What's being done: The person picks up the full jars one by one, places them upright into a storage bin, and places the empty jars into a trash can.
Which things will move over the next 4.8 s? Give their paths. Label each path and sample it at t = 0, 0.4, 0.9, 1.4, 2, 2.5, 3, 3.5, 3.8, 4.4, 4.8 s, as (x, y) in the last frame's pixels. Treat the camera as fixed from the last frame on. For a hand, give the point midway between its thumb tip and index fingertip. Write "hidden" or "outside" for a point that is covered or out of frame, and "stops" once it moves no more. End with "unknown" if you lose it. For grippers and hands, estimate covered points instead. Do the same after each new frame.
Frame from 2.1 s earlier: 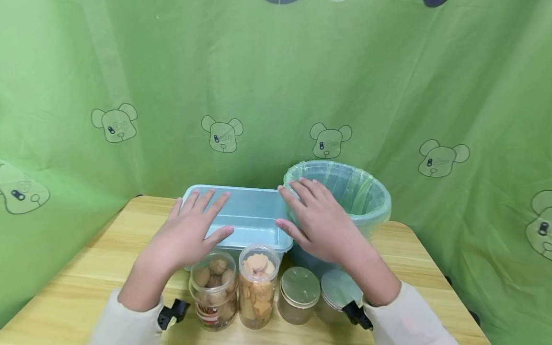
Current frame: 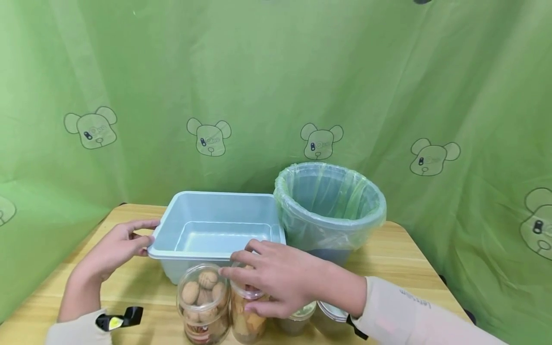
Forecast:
tall clear jar of orange crackers: (248, 309) (252, 309) (252, 307) (249, 287) (247, 250) (242, 215) (246, 203) (247, 210) (243, 220) (244, 234) (245, 237)
right hand: (247, 287) (259, 286) (261, 288) (260, 270) (249, 224) (246, 191) (250, 181) (248, 188) (246, 197) (245, 214) (246, 219)

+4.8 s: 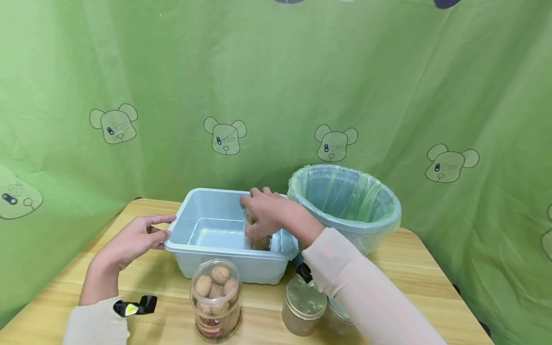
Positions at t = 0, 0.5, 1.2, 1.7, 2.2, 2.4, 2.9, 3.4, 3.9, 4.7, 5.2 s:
clear jar of walnuts: (216, 300) (216, 300) (216, 300) (216, 300) (215, 301) (215, 303) (214, 304) (215, 308) (215, 307) (209, 293) (194, 270)
right hand: (259, 218) (260, 215) (250, 222) (238, 250) (214, 284) (211, 292) (215, 293) (218, 299) (219, 301) (214, 288) (190, 263)

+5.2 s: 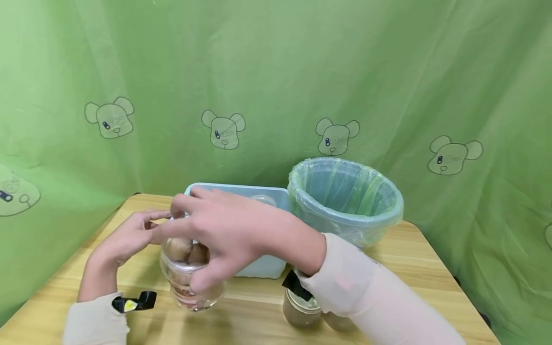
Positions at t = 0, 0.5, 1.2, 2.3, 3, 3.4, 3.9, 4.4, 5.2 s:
clear jar of walnuts: (193, 266) (192, 236) (212, 198) (220, 216) (223, 223) stops
right hand: (189, 260) (186, 218) (211, 180) (217, 201) (223, 217) (223, 221) (220, 220) (218, 214) (239, 195)

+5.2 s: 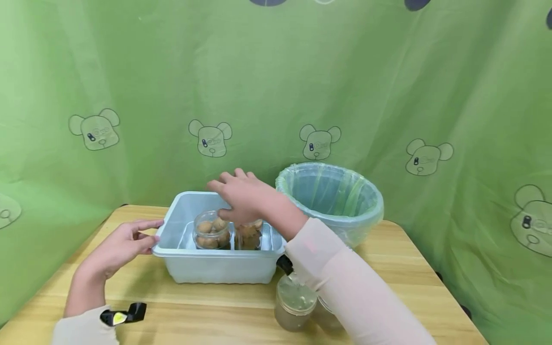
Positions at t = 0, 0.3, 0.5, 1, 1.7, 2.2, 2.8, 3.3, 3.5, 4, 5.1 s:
left hand: (177, 230) (177, 230) (177, 230) (177, 230) (176, 230) (177, 230) (177, 230) (177, 231) (177, 229) (194, 216) (292, 255)
right hand: (227, 200) (245, 191) (261, 184) (305, 176) (361, 172) (387, 180) (391, 194) stops

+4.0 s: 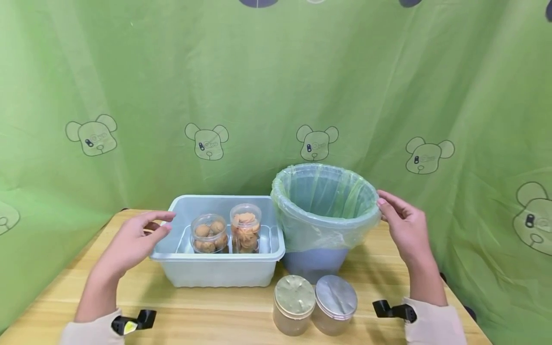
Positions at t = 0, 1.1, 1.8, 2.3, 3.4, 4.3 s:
empty jar with gold lid: (293, 306) (293, 306) (296, 306) (296, 306) (307, 309) (296, 266)
left hand: (190, 219) (288, 258) (317, 298) (322, 305) (331, 308) (323, 265)

